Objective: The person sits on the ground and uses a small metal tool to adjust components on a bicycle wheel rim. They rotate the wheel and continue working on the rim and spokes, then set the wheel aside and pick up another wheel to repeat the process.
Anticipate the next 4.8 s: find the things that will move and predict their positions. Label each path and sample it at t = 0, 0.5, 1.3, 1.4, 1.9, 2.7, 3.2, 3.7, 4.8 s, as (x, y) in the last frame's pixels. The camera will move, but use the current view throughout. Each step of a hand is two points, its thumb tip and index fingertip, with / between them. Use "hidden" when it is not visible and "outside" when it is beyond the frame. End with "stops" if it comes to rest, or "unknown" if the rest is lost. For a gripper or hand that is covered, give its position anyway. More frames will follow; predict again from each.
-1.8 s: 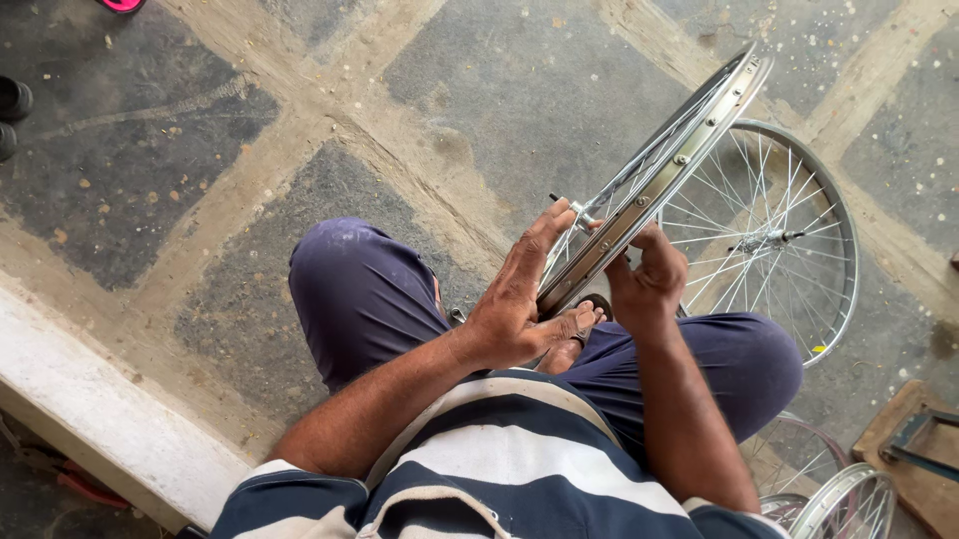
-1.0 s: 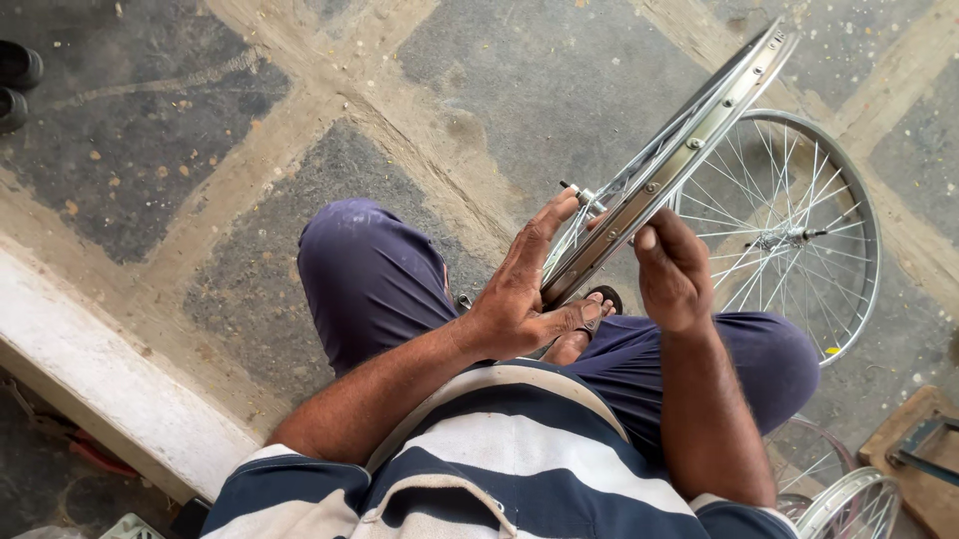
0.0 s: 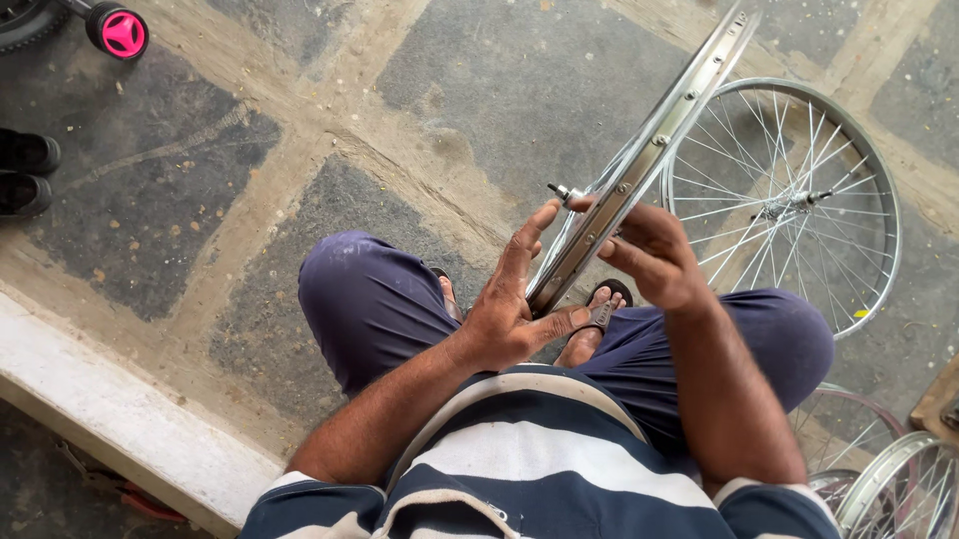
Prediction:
left hand: (583, 319)/(543, 212) (582, 321)/(545, 211) (585, 319)/(550, 215) (586, 317)/(551, 211) (630, 249)/(624, 121) (574, 320)/(543, 211) (576, 322)/(550, 213) (580, 319)/(547, 212) (579, 315)/(544, 207)
right hand: (600, 254)/(583, 217) (597, 271)/(589, 216) (570, 225)/(616, 239) (562, 227)/(614, 248) (610, 243)/(608, 224) (560, 239)/(598, 229) (613, 261)/(589, 230) (578, 262)/(578, 227) (584, 260)/(589, 226)

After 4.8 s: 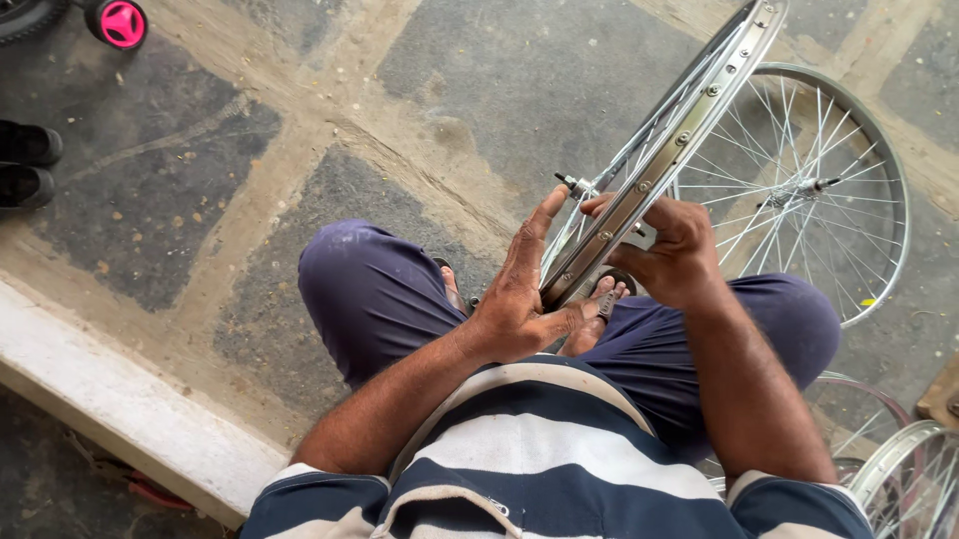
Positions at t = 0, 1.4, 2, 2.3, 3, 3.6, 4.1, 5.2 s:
silver spoked bicycle wheel: (637, 183) (626, 175) (637, 182) (637, 182) (637, 171) (612, 175) (613, 196) (618, 193)
small round metal spoke key: (640, 235) (623, 231) (626, 252) (626, 249) (625, 241) (617, 207) (623, 227) (629, 229)
left hand: (588, 308)/(552, 197) (591, 303)/(555, 195) (591, 310)/(555, 199) (592, 312)/(556, 203) (589, 310)/(555, 199) (569, 286)/(582, 169) (572, 300)/(556, 182) (593, 292)/(557, 174)
right hand: (593, 251)/(598, 217) (609, 233)/(597, 208) (568, 226)/(621, 240) (619, 241)/(594, 215) (578, 246)/(608, 222) (619, 226)/(627, 204) (597, 243)/(606, 195) (576, 223)/(611, 195)

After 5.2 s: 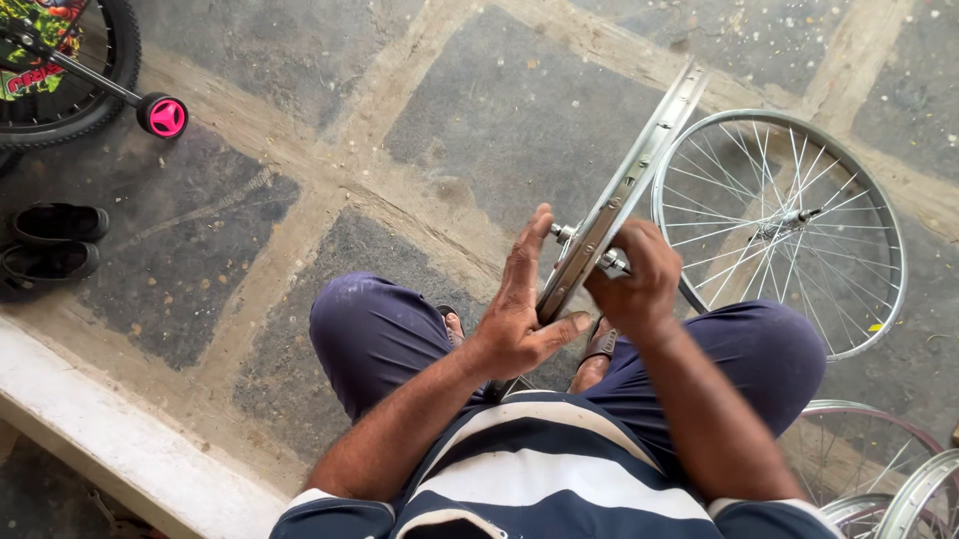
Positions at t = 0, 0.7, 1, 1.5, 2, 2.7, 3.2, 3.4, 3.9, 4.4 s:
silver spoked bicycle wheel: (599, 232) (585, 219) (587, 197) (609, 216) (607, 207) (575, 207) (571, 205) (574, 204) (526, 199) (607, 181)
small round metal spoke key: (614, 264) (681, 228) (621, 226) hidden hidden hidden hidden hidden hidden hidden
left hand: (585, 323)/(541, 219) (571, 266)/(577, 222) (615, 217)/(595, 168) (551, 221)/(551, 242) (544, 183)/(550, 202) (522, 194)/(532, 214) (517, 197)/(529, 215) (520, 197)/(532, 216) (474, 202)/(485, 172) (637, 318)/(644, 223)
right hand: (566, 262)/(594, 234) (679, 226)/(682, 213) (623, 229)/(626, 221) (618, 195)/(612, 196) (625, 172)/(617, 189) (603, 186)/(597, 193) (606, 185)/(591, 195) (602, 192)/(593, 202) (544, 190)/(540, 212) (556, 192)/(536, 190)

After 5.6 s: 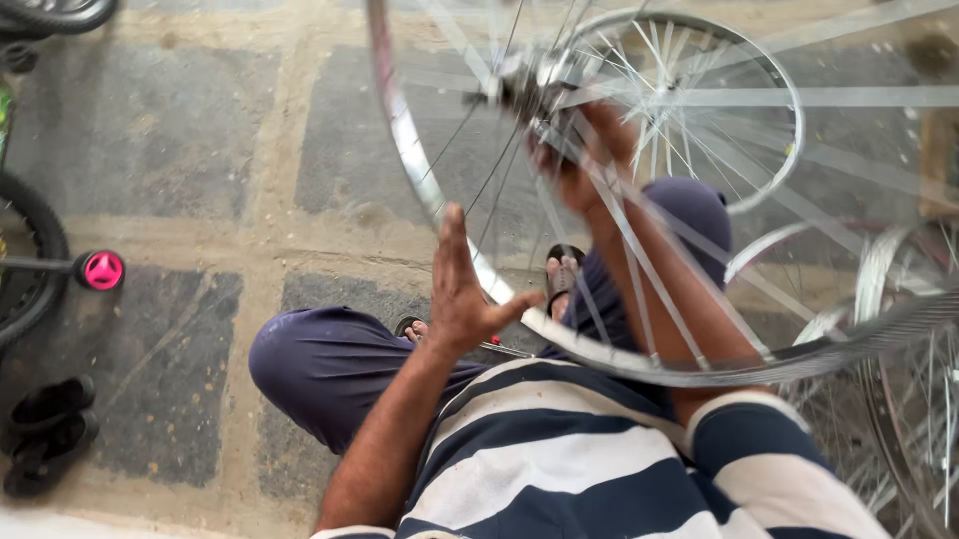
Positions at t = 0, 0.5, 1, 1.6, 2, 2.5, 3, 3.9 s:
silver spoked bicycle wheel: (599, 97) hidden hidden (930, 360) (881, 327) stops
left hand: (531, 293)/(451, 210) (431, 258)/(413, 230) (435, 267)/(422, 243) (436, 266)/(426, 245) (450, 271)/(440, 248) (457, 268)/(446, 246) (449, 281)/(439, 257) (464, 291)/(453, 269)

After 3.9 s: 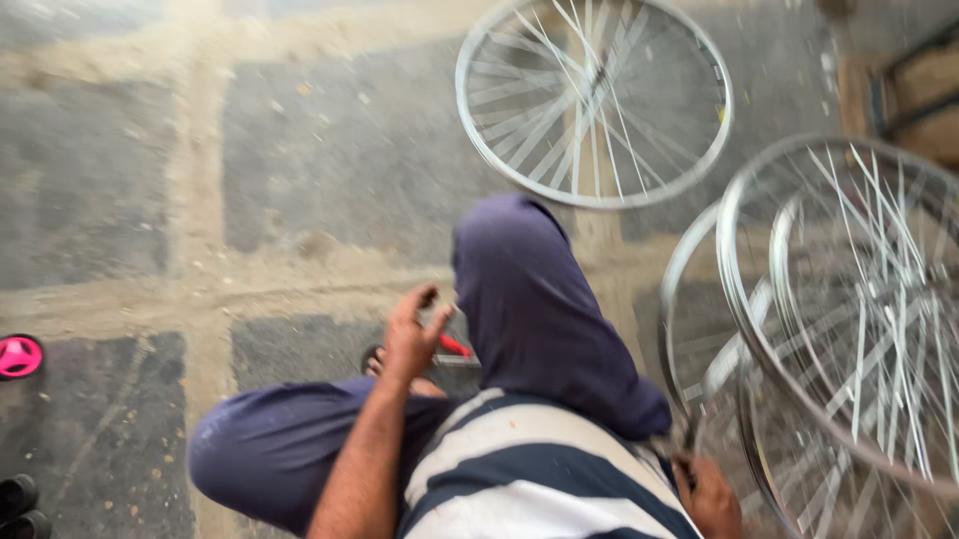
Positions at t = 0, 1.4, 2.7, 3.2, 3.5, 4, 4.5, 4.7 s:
silver spoked bicycle wheel with yellow sticker: (593, 93) (337, 203) (407, 236) (421, 219) (402, 227) (457, 186) (447, 190) (383, 236)
left hand: (450, 309)/(434, 288) (410, 326)/(352, 286) (381, 324)/(343, 272) (393, 326)/(360, 271) (398, 325)/(366, 268) (424, 302)/(379, 250) (417, 329)/(375, 295) (418, 365)/(364, 336)
right hand: (673, 450)/(687, 441) (368, 206)/(385, 194) (422, 153)/(429, 159) (439, 123)/(435, 146) (458, 114)/(461, 137) (492, 103)/(493, 129) (487, 97)/(482, 115) (469, 109)/(455, 139)

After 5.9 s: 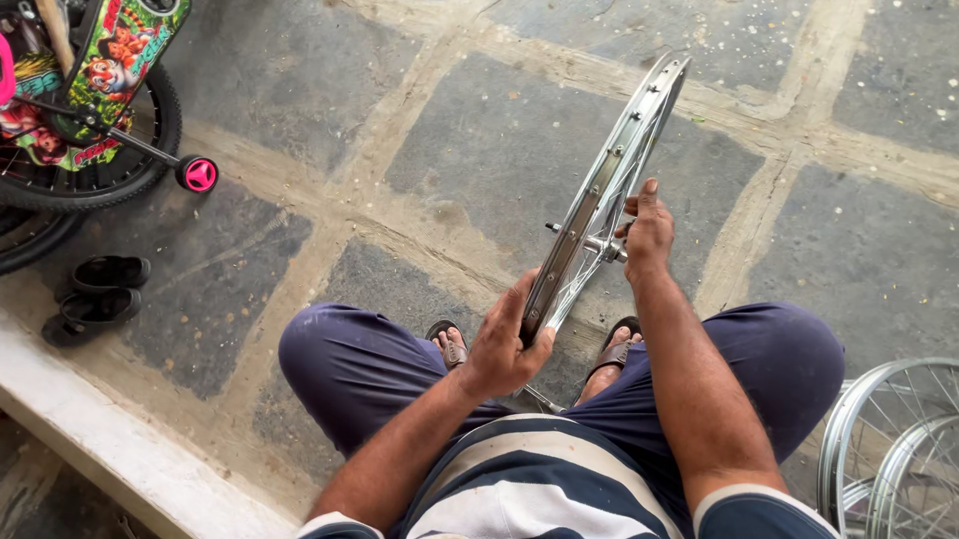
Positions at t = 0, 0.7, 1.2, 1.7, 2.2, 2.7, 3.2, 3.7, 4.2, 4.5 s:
silver spoked bicycle wheel with yellow sticker: (592, 235) (573, 247) (576, 247) (571, 252) (569, 273) (543, 269) (550, 275) (544, 277) (552, 277) (556, 277)
small round metal spoke key: (629, 232) (617, 237) hidden hidden hidden (549, 271) (485, 310) (484, 322) stops
left hand: (546, 331)/(535, 265) (538, 333)/(518, 266) (542, 369)/(526, 312) (512, 289)/(515, 269) (481, 250)/(486, 243) (473, 219)/(468, 191) (478, 215)/(465, 189) (469, 204)/(473, 201) (474, 209)/(477, 227) (478, 212)/(481, 231)
right hand: (654, 185)/(626, 206) (645, 189)/(611, 222) (625, 186)/(600, 217) (592, 203)/(586, 232) (564, 234)/(581, 257) (533, 278)/(545, 267) (482, 328)/(487, 315) (479, 343)/(481, 320) stops

